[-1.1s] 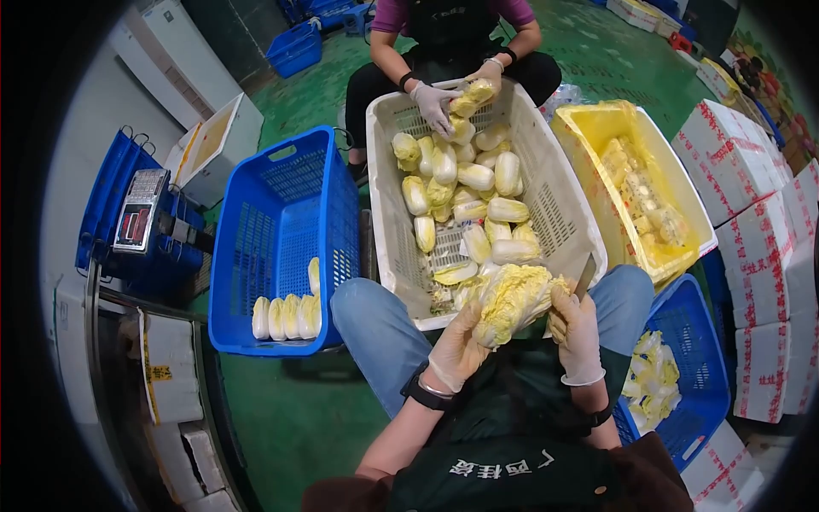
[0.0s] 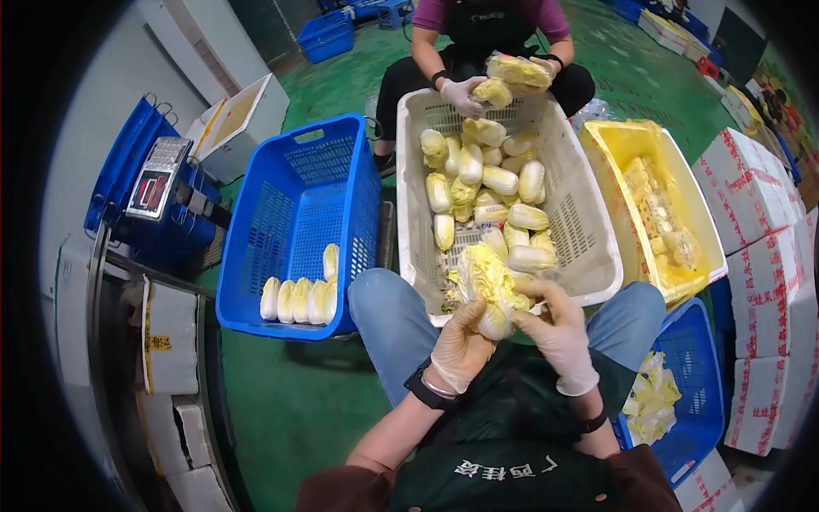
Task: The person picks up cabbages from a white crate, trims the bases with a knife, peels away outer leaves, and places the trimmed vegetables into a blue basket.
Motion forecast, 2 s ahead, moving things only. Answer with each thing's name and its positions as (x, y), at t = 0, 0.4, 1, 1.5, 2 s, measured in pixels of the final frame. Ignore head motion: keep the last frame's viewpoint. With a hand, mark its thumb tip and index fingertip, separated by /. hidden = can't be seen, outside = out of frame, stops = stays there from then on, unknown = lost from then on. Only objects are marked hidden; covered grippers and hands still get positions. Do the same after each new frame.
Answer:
yellow napa cabbage: (490, 291) (415, 265) (289, 225) (318, 266) (317, 248)
small knife: (539, 308) (602, 283) (506, 274) (497, 240) (480, 242)
left hand: (473, 300)/(486, 278) (379, 272)/(430, 251) (290, 228)/(285, 228) (320, 265)/(308, 261) (312, 243)/(302, 231)
right hand: (523, 309)/(528, 292) (552, 293)/(549, 289) (502, 279)/(501, 266) (492, 246)/(498, 239) (481, 251)/(501, 225)

